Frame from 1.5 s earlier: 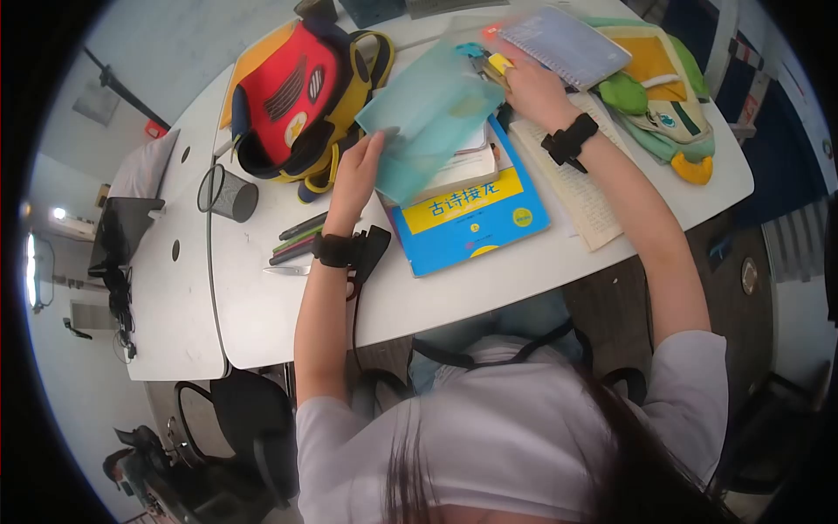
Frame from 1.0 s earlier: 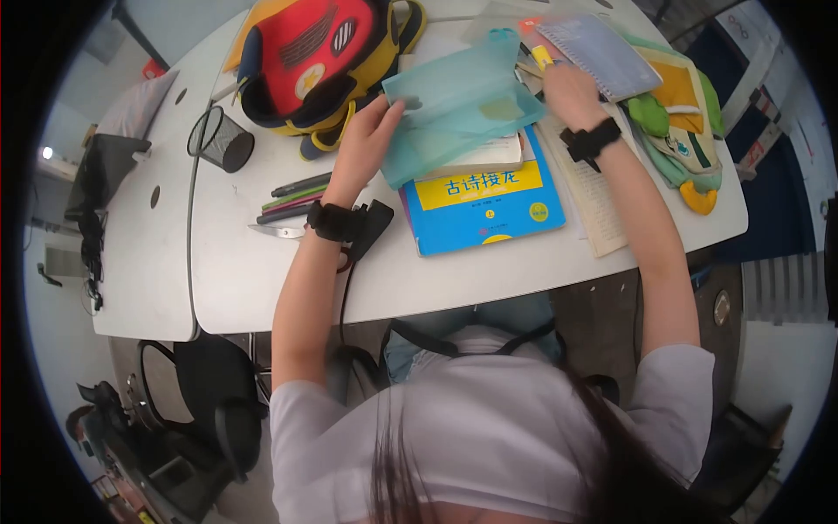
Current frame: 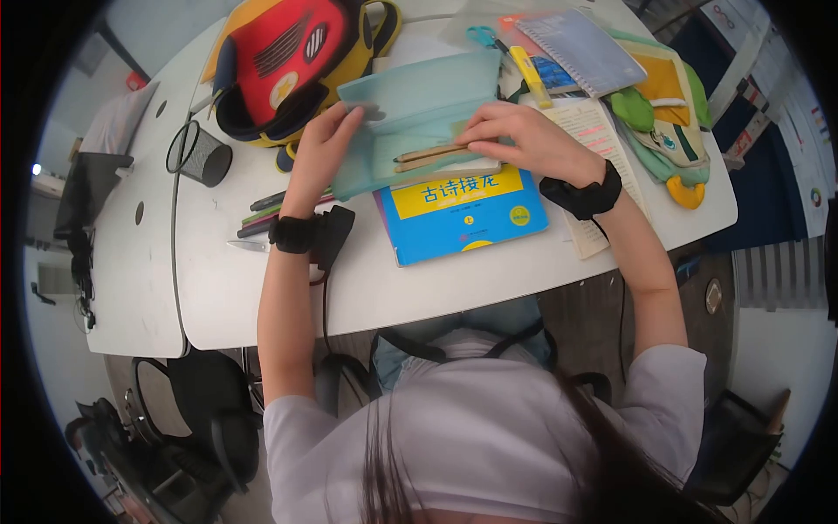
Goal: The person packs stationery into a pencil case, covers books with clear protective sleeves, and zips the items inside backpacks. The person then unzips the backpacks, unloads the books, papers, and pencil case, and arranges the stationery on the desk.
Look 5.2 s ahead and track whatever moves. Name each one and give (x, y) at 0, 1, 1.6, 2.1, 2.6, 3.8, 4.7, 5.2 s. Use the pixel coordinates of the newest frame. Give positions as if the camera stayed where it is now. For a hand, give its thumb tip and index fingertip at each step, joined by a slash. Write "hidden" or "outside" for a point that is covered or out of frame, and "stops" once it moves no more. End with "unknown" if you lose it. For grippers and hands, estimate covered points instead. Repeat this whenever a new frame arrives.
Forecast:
translucent teal pencil case: (419, 124) (422, 122) (422, 124) (432, 134) (437, 133) (430, 128) (432, 130) (437, 133)
bunch of black and grey pens: (513, 89) (502, 81) (521, 55) (532, 46) (522, 75) (437, 123) (443, 140) (454, 139)
left hand: (360, 112)/(368, 111) (358, 111)/(369, 110) (358, 112)/(366, 113) (367, 116)/(354, 130) (408, 148)/(417, 126) (388, 141)/(394, 128) (411, 152)/(417, 128) (409, 150)/(415, 134)
right hand: (479, 151)/(467, 139) (498, 59)/(508, 41) (505, 41)/(517, 35) (518, 24)/(508, 21) (507, 56)/(493, 62) (450, 137)/(446, 120) (480, 137)/(478, 128) (521, 92)/(534, 81)

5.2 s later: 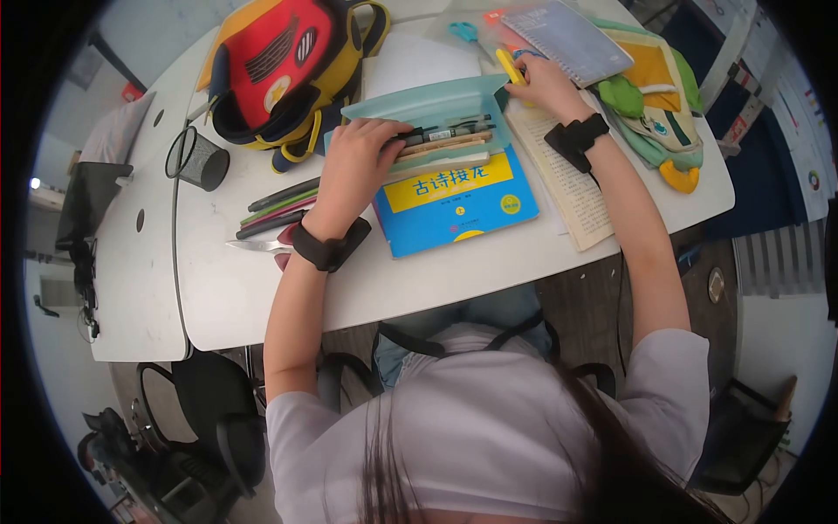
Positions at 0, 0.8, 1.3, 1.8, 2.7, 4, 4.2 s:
translucent teal pencil case: (426, 127) (426, 128) (422, 122) (421, 124) (423, 124) (412, 116) (409, 118)
yellow highlighter: (512, 69) (443, 116) (437, 124) (424, 119) (431, 118) stops
small teal-handled scissors: (467, 34) (467, 34) (467, 34) (467, 34) (467, 34) outside (479, 2)
left hand: (398, 144)/(404, 129) (391, 139)/(396, 135) (392, 141)/(396, 108) (392, 142)/(396, 108) (386, 140)/(390, 130) (349, 117)/(358, 94) (345, 113)/(357, 89)
right hand: (509, 84)/(521, 73) (477, 121)/(458, 106) (466, 126)/(453, 104) (464, 125)/(455, 105) (484, 113)/(484, 104) (499, 19)/(505, 18) (514, 34)/(512, 26)

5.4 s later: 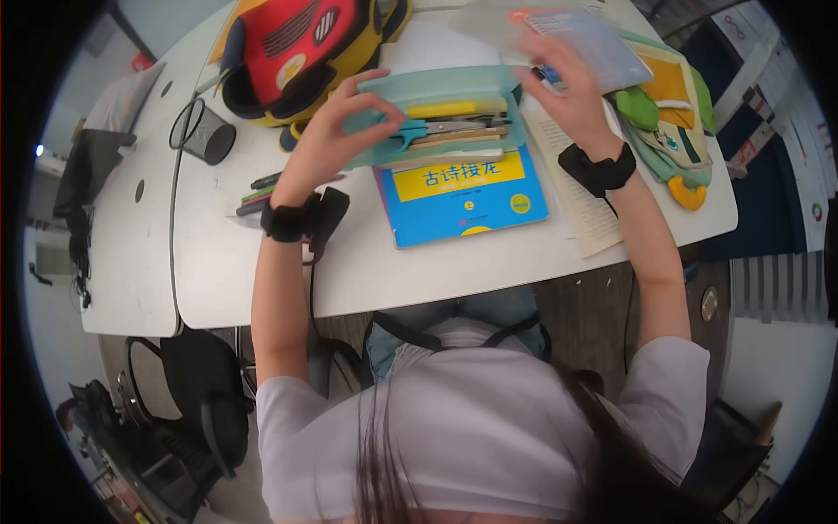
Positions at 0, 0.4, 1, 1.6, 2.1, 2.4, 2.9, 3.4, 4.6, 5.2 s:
translucent teal pencil case: (439, 118) (450, 122) (445, 127) (442, 127) (443, 76) (450, 78) (525, 100) (482, 90) (435, 103) (435, 103)
lavender spiral notebook: (594, 48) (594, 48) (594, 48) (594, 48) (594, 48) (594, 48) (594, 48) (594, 48) (585, 28) (452, 112)
left hand: (387, 129)/(393, 113) (407, 141)/(420, 118) (409, 151)/(423, 128) (393, 162)/(403, 103) (407, 126)/(392, 76) (438, 132)/(419, 85) (411, 143)/(404, 103) (409, 143)/(404, 101) (388, 103)/(393, 74) (395, 111)/(372, 68)
right hand: (521, 71)/(520, 52) (508, 128)/(506, 119) (499, 142)/(486, 133) (491, 145)/(474, 93) (485, 83)/(493, 42) (452, 74)/(442, 72) (537, 80)/(527, 78) (484, 61)/(475, 65) (599, 25)/(610, 31) (529, 56)/(527, 35)

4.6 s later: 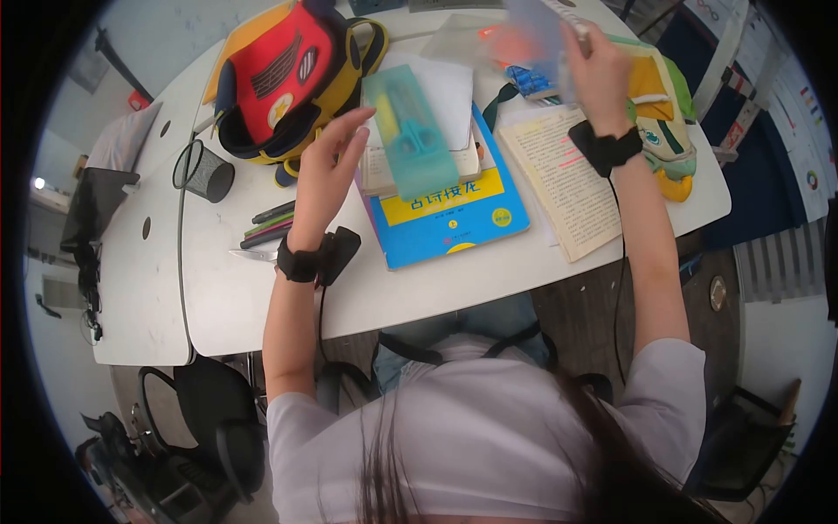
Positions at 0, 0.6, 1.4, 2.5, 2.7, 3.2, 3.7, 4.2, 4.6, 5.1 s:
lavender spiral notebook: (543, 39) (428, 138) (418, 144) (428, 146) (435, 147) (435, 130) (438, 134) (439, 135) (449, 140) (520, 91)
clear plastic book cover: (482, 45) (482, 45) (507, 45) (415, 135) (420, 141) (425, 127) (418, 112) (354, 93) (416, 113) (397, 94)
left hand: (366, 137)/(369, 109) (373, 144)/(350, 105) (363, 154)/(363, 115) (379, 150)/(350, 103) (427, 221)/(437, 154) (422, 182)/(429, 173) (385, 136)/(387, 115) (334, 123)/(318, 96) (354, 134)/(359, 92) (308, 125)/(307, 111)
right hand: (556, 34)/(569, 37) (498, 74)/(494, 53) (500, 67)/(499, 54) (481, 103)/(490, 108) (475, 129)/(483, 145) (480, 111)/(473, 115) (479, 115)/(478, 86) (484, 114)/(479, 97) (484, 114)/(472, 100) (547, 75)/(532, 69)

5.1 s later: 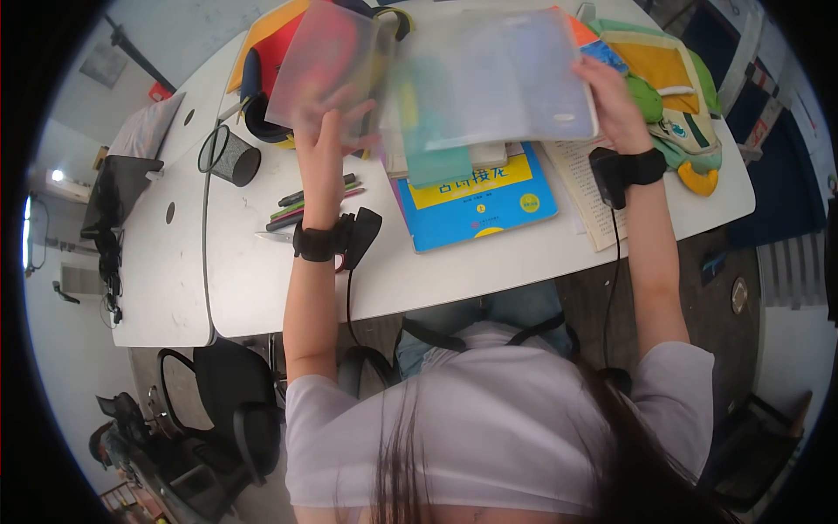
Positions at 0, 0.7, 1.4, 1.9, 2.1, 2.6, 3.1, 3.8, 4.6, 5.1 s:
lavender spiral notebook: (547, 79) (517, 95) (590, 63) (572, 78) (549, 110) (537, 117) (539, 113) (529, 113) (531, 109) (532, 120)
clear plastic book cover: (426, 79) (426, 95) (450, 79) (474, 84) (450, 93) (442, 118) (441, 115) (439, 110) (427, 92) (420, 88)
left hand: (336, 107)/(335, 94) (392, 131)/(367, 101) (427, 129)/(409, 65) (457, 134)/(433, 87) (452, 149)/(426, 102) (395, 124)/(364, 94) (400, 127)/(376, 95) (463, 127)/(443, 84) (417, 90)/(417, 111) (432, 94)/(421, 109)
right hand: (573, 62)/(559, 56) (553, 67)/(540, 60) (643, 60)/(626, 47) (633, 66)/(615, 51) (588, 89)/(581, 68) (567, 105)/(568, 87) (572, 92)/(576, 90) (533, 89)/(540, 74) (533, 160)/(495, 127) (520, 173)/(490, 150)

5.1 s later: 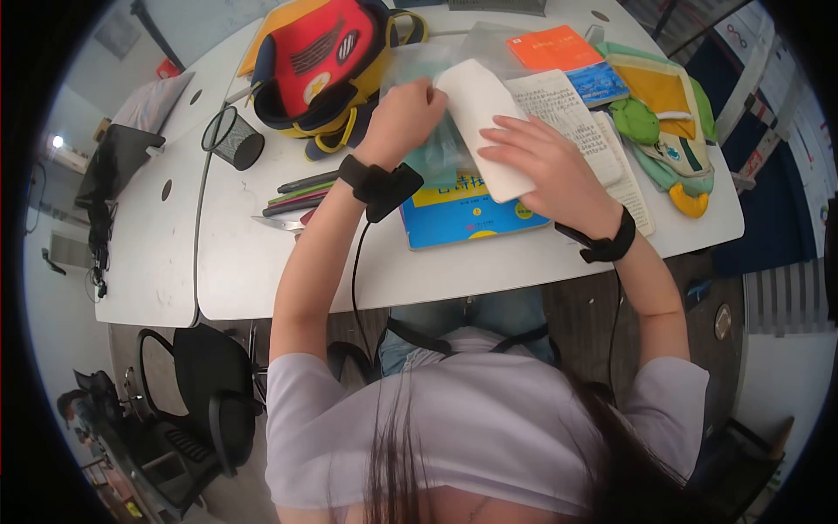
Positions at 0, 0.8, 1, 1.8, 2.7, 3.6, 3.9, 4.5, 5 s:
lavender spiral notebook: (534, 128) (527, 120) (528, 119) (525, 117) (541, 116) (570, 118) (568, 116) (535, 70) (513, 80)
clear plastic book cover: (429, 89) (430, 103) (432, 101) (445, 117) (463, 80) (563, 115) (561, 112) (530, 72) (510, 82)
left hand: (441, 96)/(428, 109) (451, 150)/(433, 155) (451, 151)/(434, 157) (398, 130)/(373, 106) (455, 69)/(466, 61) (556, 107)/(543, 111) (538, 109)/(500, 87) (481, 51)/(493, 48) (452, 59)/(471, 64)
right hand: (518, 178)/(492, 154) (482, 139)/(462, 112) (480, 135)/(467, 112) (505, 133)/(502, 98) (510, 132)/(498, 105) (595, 119)/(591, 124) (590, 121)/(584, 122) (575, 86)/(558, 77) (559, 86)/(532, 79)

